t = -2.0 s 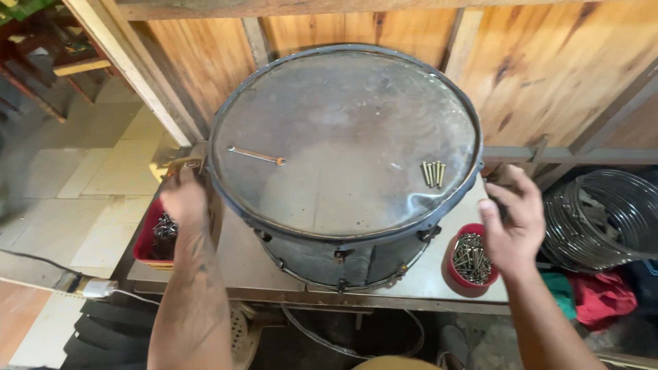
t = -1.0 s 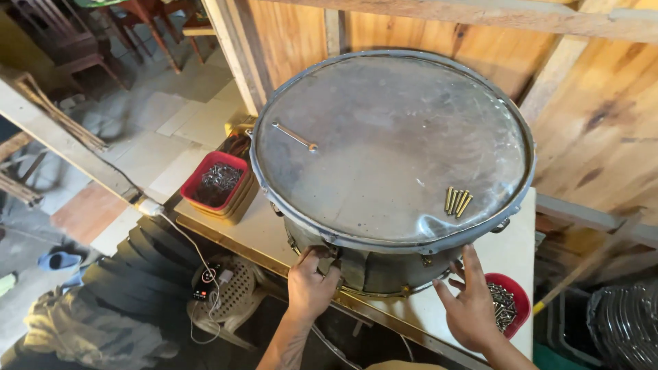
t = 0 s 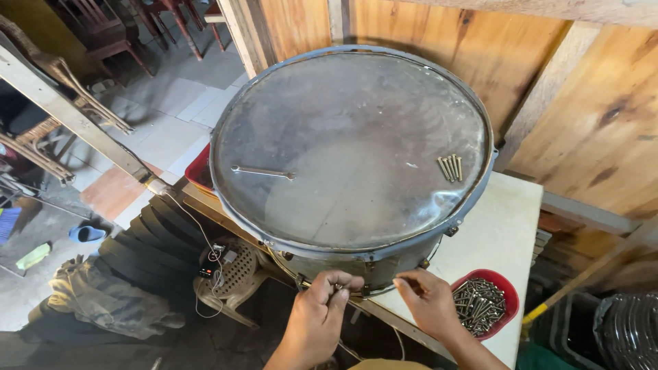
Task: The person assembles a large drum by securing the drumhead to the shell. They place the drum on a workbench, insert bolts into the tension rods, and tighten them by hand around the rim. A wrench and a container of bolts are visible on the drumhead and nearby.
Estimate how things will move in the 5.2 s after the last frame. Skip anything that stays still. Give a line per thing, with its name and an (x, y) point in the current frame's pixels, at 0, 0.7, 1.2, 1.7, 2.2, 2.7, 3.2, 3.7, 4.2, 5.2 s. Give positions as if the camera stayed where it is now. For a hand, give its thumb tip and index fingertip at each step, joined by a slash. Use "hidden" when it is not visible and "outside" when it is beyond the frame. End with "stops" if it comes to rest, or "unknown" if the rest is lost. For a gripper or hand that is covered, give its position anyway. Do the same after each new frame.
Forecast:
metal tension bolt: (339, 286) (366, 267) (375, 268) (378, 270) (381, 268) (377, 266) (371, 261) stops
left hand: (344, 289)/(354, 280) (358, 270)/(351, 263) (368, 253)/(367, 255) (374, 257)/(374, 255) (371, 258)/(373, 259) (361, 262)/(372, 258) (362, 260)/(362, 250) (352, 256)/(350, 246) stops
right hand: (397, 282)/(394, 279) (382, 268)/(385, 279) (377, 276)/(371, 275) (378, 284)/(372, 273) (377, 284)/(370, 272) (368, 270)/(371, 279) (367, 270)/(379, 287) (369, 273)/(374, 282) (374, 266)/(378, 264) (392, 274)/(391, 270)

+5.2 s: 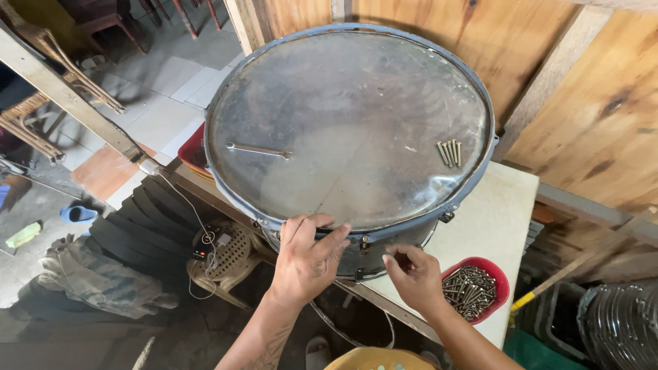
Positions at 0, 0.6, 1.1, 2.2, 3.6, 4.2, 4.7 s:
metal tension bolt: (365, 242) (368, 249) (366, 246) (373, 234) (462, 152) stops
left hand: (345, 238)/(348, 227) (340, 252)/(365, 239) (334, 252)/(365, 236) (372, 231)/(363, 232) (461, 147)/(446, 140) (358, 301)/(358, 291) (370, 313)/(370, 304)
right hand: (387, 257)/(386, 253) (367, 260)/(372, 273) (368, 255)/(365, 253) (373, 263)/(378, 251) (467, 284)/(466, 284) (462, 278)/(468, 288) (461, 282)/(462, 285)

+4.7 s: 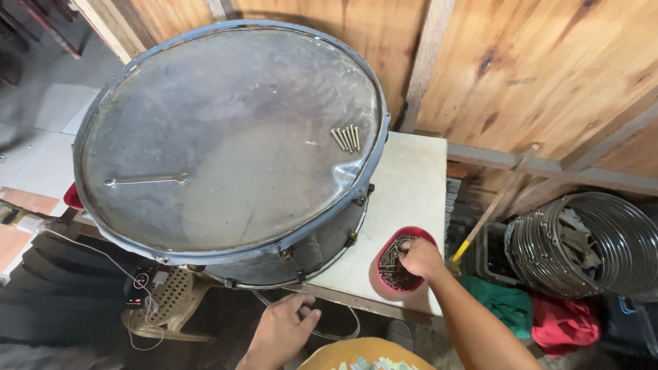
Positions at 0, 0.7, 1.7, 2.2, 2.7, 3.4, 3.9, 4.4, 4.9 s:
metal tension bolt: hidden (339, 286) (340, 276) (382, 286) hidden hidden hidden hidden hidden
metal tension bolt: hidden hidden hidden hidden hidden hidden hidden (345, 272) (324, 272)
left hand: (315, 313)/(315, 303) (335, 303)/(335, 286) (278, 247)/(271, 242) (294, 270)/(284, 262) (318, 287)/(313, 280) (305, 291)/(300, 281) (293, 305)/(289, 295) (340, 283)/(332, 281) (316, 285)/(311, 286)
right hand: (400, 253)/(402, 255) (345, 280)/(348, 272) (330, 280)/(329, 277) (373, 289)/(373, 290) (417, 246)/(417, 243) (423, 254)/(417, 256) (418, 252)/(417, 253) (356, 264)/(354, 265) (330, 273)/(331, 271)

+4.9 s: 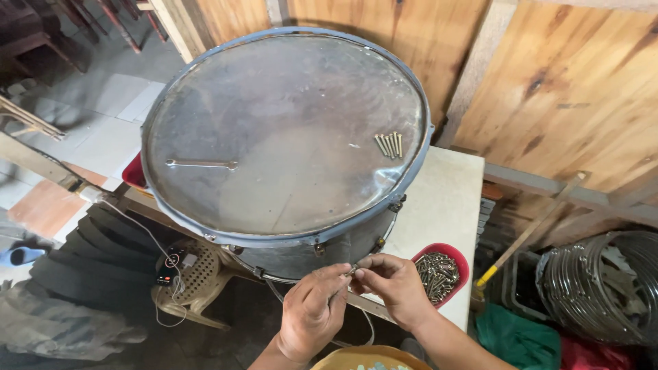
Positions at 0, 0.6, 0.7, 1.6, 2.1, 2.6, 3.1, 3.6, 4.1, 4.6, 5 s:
metal tension bolt: (353, 270) (317, 238) (316, 238) (321, 246) (318, 245) (322, 247) (407, 188) stops
left hand: (346, 280)/(343, 280) (305, 238)/(301, 232) (305, 238)/(302, 231) (313, 240)/(318, 241) (306, 242)/(315, 245) (303, 259)/(317, 240) (233, 276)/(231, 270) (236, 269)/(238, 252) (234, 266)/(232, 249) (241, 274)/(243, 258) (305, 283)/(306, 263)
right hand: (357, 273)/(359, 271) (340, 267)/(336, 258) (344, 269)/(340, 263) (323, 252)/(342, 266) (320, 251)/(337, 265) (326, 254)/(326, 259) (381, 267)/(379, 270) (339, 271)/(333, 250) (333, 263)/(328, 253) (366, 248)/(383, 219) (405, 212)/(411, 184)

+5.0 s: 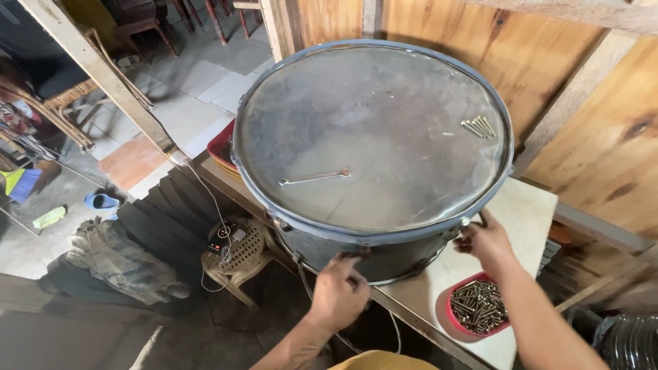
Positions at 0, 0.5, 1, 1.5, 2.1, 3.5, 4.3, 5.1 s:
large drum with blue rim: (372, 159) (352, 147) stops
red oval tub of bolts: (478, 306) (478, 306) (478, 306) (478, 306) (478, 306) (488, 285) (478, 271) (480, 258)
left hand: (359, 278)/(363, 259) (386, 297)/(390, 265) (356, 291)/(354, 278) (385, 306)/(382, 292) (365, 307)/(361, 295) (392, 315)/(389, 314) (383, 315)/(383, 312) (392, 330)/(390, 326)
right hand: (468, 232)/(478, 206) (491, 241)/(500, 224) (533, 300)/(534, 309) (495, 291)/(489, 291) (466, 284)/(472, 296) (481, 295)/(475, 268) (479, 272)/(478, 265) (492, 266)/(490, 254)

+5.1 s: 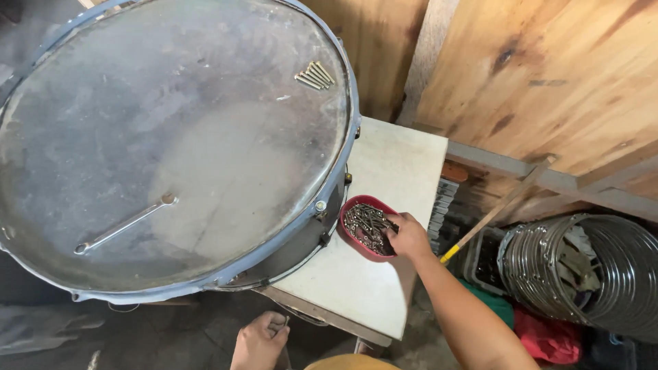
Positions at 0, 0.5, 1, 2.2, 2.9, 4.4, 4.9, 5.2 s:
metal tension bolt: hidden hidden hidden hidden hidden hidden (375, 204) (369, 218)
left hand: (285, 329)/(286, 323) (297, 334)/(294, 331) (300, 330)/(296, 325) (284, 337)/(282, 331) (279, 345)/(277, 339) (276, 358)/(273, 352) (273, 334)/(268, 315) (308, 281)/(300, 265)
right hand: (387, 229)/(386, 216) (366, 230)/(376, 201) (373, 220)/(373, 200) (381, 220)/(371, 219) (375, 230)/(373, 227) (382, 222)/(378, 222) (372, 202)/(370, 204) (374, 217)/(372, 213)

